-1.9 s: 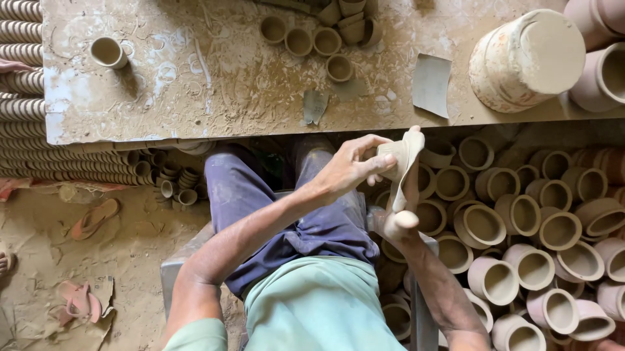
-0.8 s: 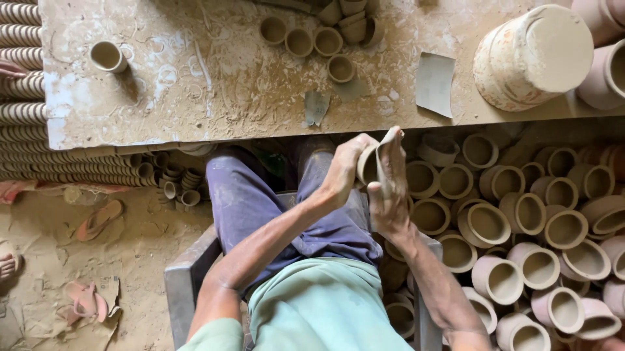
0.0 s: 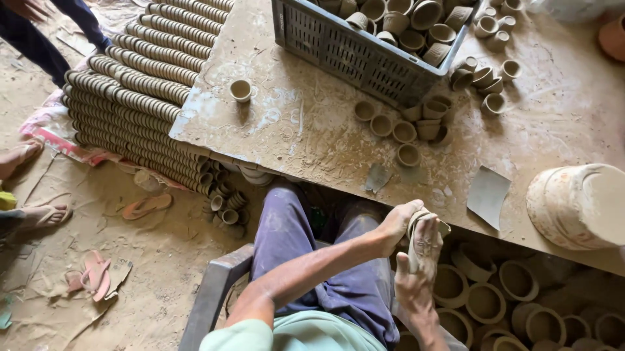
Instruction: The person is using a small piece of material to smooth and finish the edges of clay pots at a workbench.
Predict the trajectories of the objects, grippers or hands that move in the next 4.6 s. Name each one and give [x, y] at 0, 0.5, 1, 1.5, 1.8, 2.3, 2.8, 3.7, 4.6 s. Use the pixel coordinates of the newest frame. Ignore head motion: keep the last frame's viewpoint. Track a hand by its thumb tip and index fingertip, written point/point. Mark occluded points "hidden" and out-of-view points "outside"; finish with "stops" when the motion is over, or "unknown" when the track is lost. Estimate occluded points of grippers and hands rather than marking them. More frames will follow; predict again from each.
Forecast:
small ribbed clay cup: [411, 226] [418, 232] [418, 237] [399, 240] [395, 243] [402, 244] [428, 250] [412, 249] [443, 252]
worn pale sandpaper piece: [422, 232] [463, 242] [449, 225] [431, 238] [429, 240] [441, 234] [437, 232] [444, 242] [467, 246]
left hand: [422, 206]/[427, 220] [419, 209]/[427, 235] [429, 228]/[434, 226] [416, 229]/[426, 239] [418, 226]/[421, 240] [415, 226]/[427, 228] [439, 244]/[432, 231] [444, 250]/[440, 249] [459, 262]/[447, 240]
right hand: [408, 252]/[429, 215] [463, 262]/[474, 224] [420, 248]/[438, 210] [406, 254]/[421, 217] [399, 255]/[415, 218] [402, 253]/[419, 218] [466, 256]/[429, 227] [463, 276]/[474, 231] [479, 262]/[440, 236]

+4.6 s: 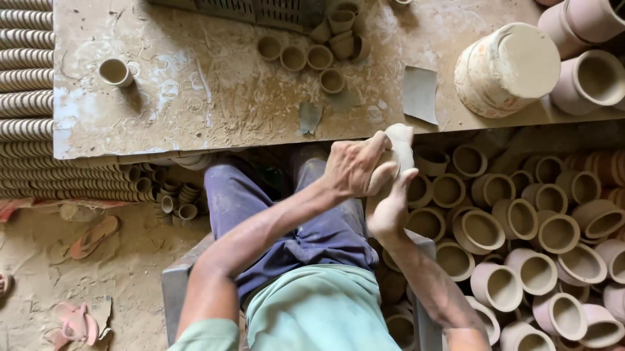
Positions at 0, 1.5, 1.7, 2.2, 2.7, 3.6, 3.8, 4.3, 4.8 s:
small ribbed clay cup: [381, 166] [375, 167] [360, 145] [365, 156] [386, 167] [375, 171] [366, 160] [340, 143] [331, 150]
worn pale sandpaper piece: [400, 151] [393, 145] [407, 156] [408, 160] [398, 161] [382, 153] [403, 155] [391, 156] [384, 156]
left hand: [397, 170]/[382, 153] [387, 156]/[377, 147] [376, 138]/[361, 135] [358, 131]/[371, 143] [395, 169]/[382, 149] [388, 183]/[382, 154] [387, 165]/[372, 143] [332, 115]/[345, 134] [323, 123]/[332, 143]
right hand: [415, 162]/[374, 152] [417, 166]/[406, 127] [435, 151]/[408, 134] [413, 181]/[416, 165] [420, 168]/[383, 151] [411, 149]/[370, 144] [429, 157]/[402, 138] [406, 163]/[398, 147] [397, 165]/[386, 152]

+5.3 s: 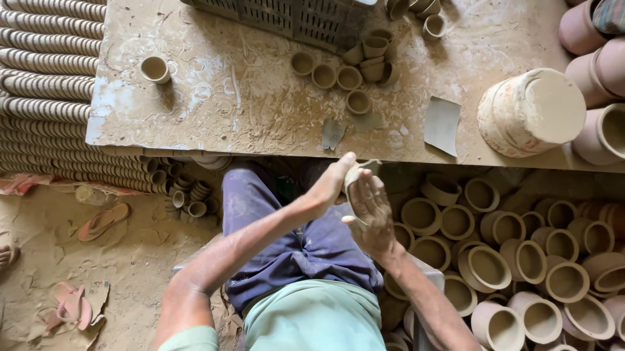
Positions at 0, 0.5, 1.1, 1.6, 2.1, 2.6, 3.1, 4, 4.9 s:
small ribbed clay cup: [353, 179] [357, 179] [353, 177] [356, 174] [370, 178] [386, 179] [395, 185] stops
worn pale sandpaper piece: [363, 175] [367, 182] [359, 185] [362, 182] [382, 181] [386, 172] [403, 177] [397, 181] [398, 183]
left hand: [349, 153]/[362, 178] [348, 160]/[352, 174] [350, 151]/[374, 175] [355, 148]/[375, 167] [383, 180]/[363, 159] [365, 159]/[355, 151] [403, 179]/[389, 147] [494, 284]/[452, 272] [398, 221]/[343, 284]
right hand: [347, 216]/[359, 178] [361, 204]/[371, 164] [352, 210]/[363, 167] [358, 201]/[372, 160] [400, 167]/[370, 158] [405, 171]/[390, 163] [413, 174]/[399, 163] [416, 174]/[401, 163] [414, 179]/[401, 171]

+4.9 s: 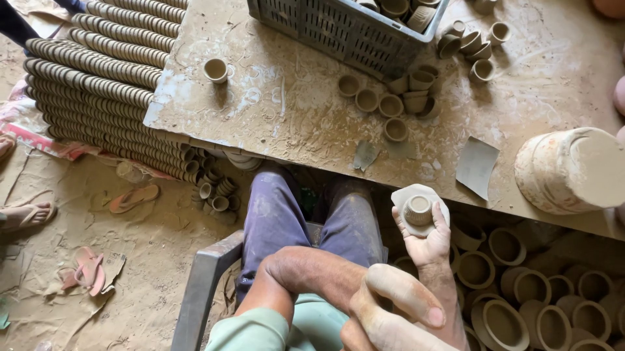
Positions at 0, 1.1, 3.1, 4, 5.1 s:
small ribbed clay cup: [419, 210] [422, 212] hidden [401, 198] [403, 206]
left hand: [425, 234]/[362, 285] [416, 233]/[373, 274] [433, 224]/[425, 206] [409, 183]/[409, 186] [410, 184]/[422, 197]
right hand: [440, 204]/[427, 193] [442, 202]/[430, 192] [392, 194]/[356, 195] [442, 213]/[421, 198] [393, 246]/[412, 202]

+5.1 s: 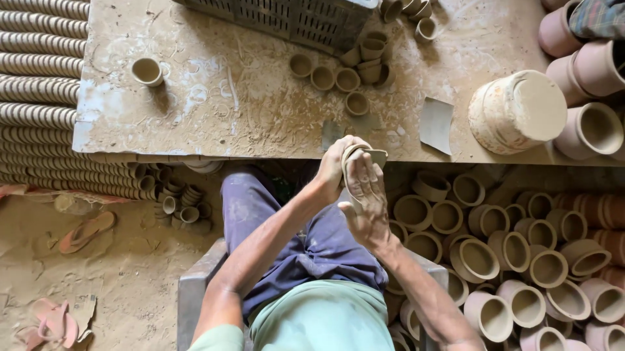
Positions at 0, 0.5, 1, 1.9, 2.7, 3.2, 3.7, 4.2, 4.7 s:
small ribbed clay cup: [351, 164] [348, 162] [365, 148] [367, 163] [379, 163] [363, 174] [369, 169] [386, 175] [388, 179]
worn pale sandpaper piece: [366, 164] [365, 158] [397, 154] [403, 163] [396, 167] [401, 165] [405, 167] [398, 168] [404, 174]
left hand: [353, 140]/[366, 150] [356, 135]/[370, 144] [363, 111]/[369, 121] [356, 145]/[375, 153] [376, 153]/[381, 156] [348, 150]/[371, 166] [375, 178]/[373, 154] [393, 194]/[383, 158] [386, 182]/[384, 163]
right hand: [346, 202]/[356, 157] [346, 189]/[357, 147] [423, 151]/[398, 136] [422, 168]/[408, 153] [405, 179]/[393, 154] [420, 175]/[408, 156] [432, 175]/[413, 156] [422, 176]/[391, 158] [440, 190]/[404, 155]

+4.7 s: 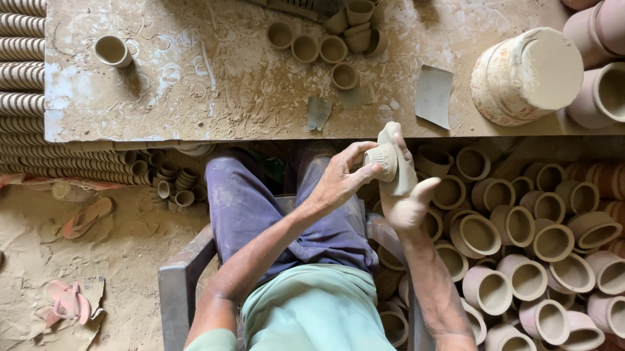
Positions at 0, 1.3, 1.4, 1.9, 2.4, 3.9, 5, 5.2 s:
small ribbed clay cup: [382, 163] [391, 174] [393, 177] [419, 175] [418, 174] [438, 194] [438, 187] [429, 183]
worn pale sandpaper piece: [398, 159] [409, 165] [409, 165] [439, 170] [436, 165] [463, 194] [464, 183] [448, 171]
left hand: [379, 168]/[378, 145] [389, 197]/[392, 155] [380, 190]/[397, 156] [410, 175]/[416, 176] [394, 189]/[426, 167] [436, 203]/[439, 186] [418, 200]/[436, 163] [402, 189]/[442, 180]
right hand: [438, 178]/[399, 137] [414, 178]/[402, 139] [417, 177]/[400, 142] [439, 189]/[439, 144] [446, 184]/[433, 143] [456, 218]/[464, 162] [464, 204]/[461, 153] [461, 188]/[443, 148]

